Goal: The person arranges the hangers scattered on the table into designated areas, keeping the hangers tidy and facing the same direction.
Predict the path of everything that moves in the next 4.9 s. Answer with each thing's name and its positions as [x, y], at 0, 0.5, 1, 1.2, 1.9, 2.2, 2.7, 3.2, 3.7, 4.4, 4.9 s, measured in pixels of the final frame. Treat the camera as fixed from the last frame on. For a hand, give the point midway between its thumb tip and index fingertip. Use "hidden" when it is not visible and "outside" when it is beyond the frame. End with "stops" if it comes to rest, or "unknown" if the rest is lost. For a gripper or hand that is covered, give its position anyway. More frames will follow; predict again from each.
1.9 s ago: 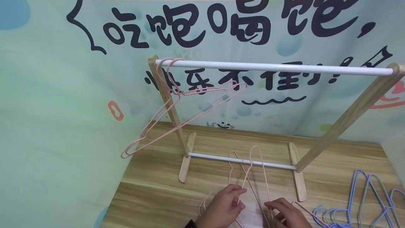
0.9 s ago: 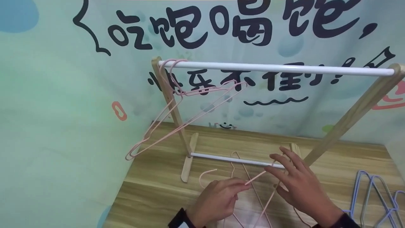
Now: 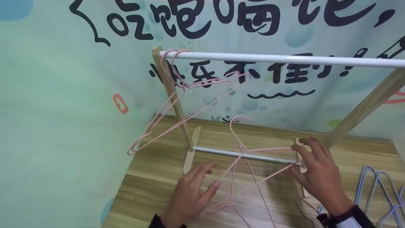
pink wire hanger: [249, 168] [246, 143] [229, 121] [225, 112] [204, 102] [201, 103] [196, 105] stops
left hand: [216, 168] [196, 169] [174, 156] [167, 147] [148, 137] [145, 140] [140, 142] [141, 145] [140, 146] [136, 148] [137, 148]
right hand: [291, 151] [291, 129] [273, 102] [269, 91] [246, 82] [241, 81] [238, 81] stops

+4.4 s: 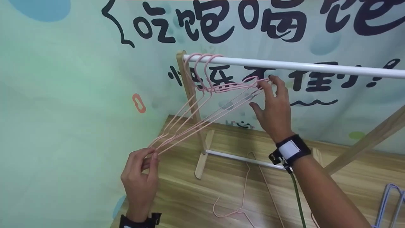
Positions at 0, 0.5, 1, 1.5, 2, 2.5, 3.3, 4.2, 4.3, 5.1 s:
pink wire hanger: [258, 206] [258, 206] [258, 206] [258, 206] [258, 206] [261, 209] [260, 212] [265, 226] [265, 226] [271, 219]
left hand: [154, 147] [154, 148] [148, 152] [204, 173] [250, 191] [243, 199] [240, 207] [250, 227] [252, 227] [265, 209]
right hand: [254, 88] [255, 88] [263, 93] [291, 129] [271, 175] [265, 193] [266, 199] [262, 226] [263, 227] [271, 224]

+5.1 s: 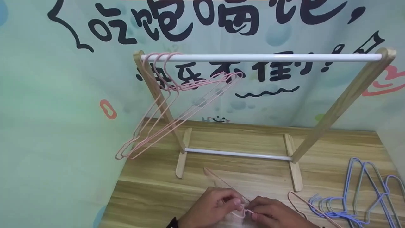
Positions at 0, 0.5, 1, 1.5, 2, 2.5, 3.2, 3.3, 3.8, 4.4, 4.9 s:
pink wire hanger: [247, 206] [254, 202] [250, 172] [245, 169] [245, 165] [251, 164] [235, 162] [232, 160] [221, 138] [207, 102] [193, 100]
left hand: [240, 198] [230, 176] [248, 191] [249, 192] [246, 193] [227, 186] [208, 179] [205, 178] [185, 165] [147, 151] [136, 150]
right hand: [249, 212] [254, 197] [247, 171] [240, 167] [239, 167] [246, 159] [262, 139] [261, 137] [256, 111] [249, 77] [239, 74]

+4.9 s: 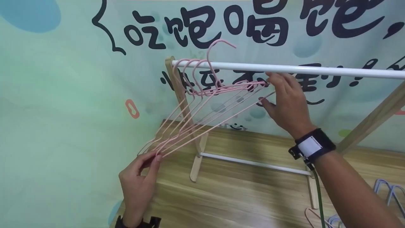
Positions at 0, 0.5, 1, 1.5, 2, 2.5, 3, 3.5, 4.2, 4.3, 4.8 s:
pink wire hanger: [218, 106] [213, 110] stops
pink wire hanger: [316, 220] [316, 220] [316, 220] [316, 220] [316, 220] [316, 220] [316, 220] [316, 220] outside outside outside
left hand: [159, 150] [158, 152] [158, 155] [156, 155] [156, 156] [156, 157] [151, 161] [192, 175] [240, 184] [241, 185] [242, 191]
right hand: [263, 84] [256, 87] [252, 90] [249, 91] [249, 91] [250, 89] [255, 93] [272, 128] [303, 183] [307, 187] [322, 218]

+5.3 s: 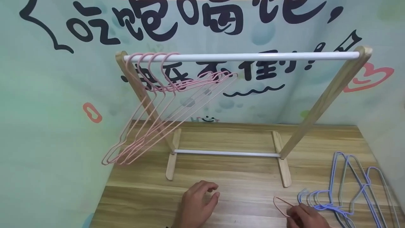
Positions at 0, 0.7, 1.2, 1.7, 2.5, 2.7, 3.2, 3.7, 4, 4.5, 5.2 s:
pink wire hanger: [300, 222] [297, 211] [273, 200] [262, 197] [257, 186] [256, 182] [252, 169] [238, 164] [222, 161] [214, 153] [204, 122]
left hand: [218, 186] [225, 188] [254, 199] [250, 197] [228, 180] [221, 177] [225, 180] [224, 182] [210, 173] [198, 171] [169, 157]
right hand: [286, 213] [274, 196] [250, 177] [239, 175] [260, 165] [262, 164] [272, 153] [260, 144] [261, 128] [269, 103] [263, 69]

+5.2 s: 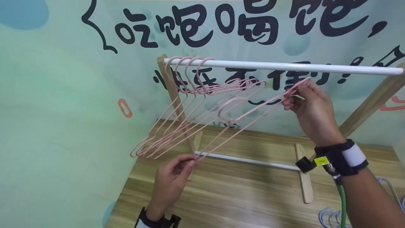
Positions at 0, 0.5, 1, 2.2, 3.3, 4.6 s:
pink wire hanger: [239, 125] [227, 107] [226, 106] [220, 109] stops
left hand: [194, 156] [175, 145] [172, 142] [167, 141] [166, 148] [231, 179]
right hand: [295, 80] [286, 73] [276, 78] [261, 86] [257, 88] [285, 153]

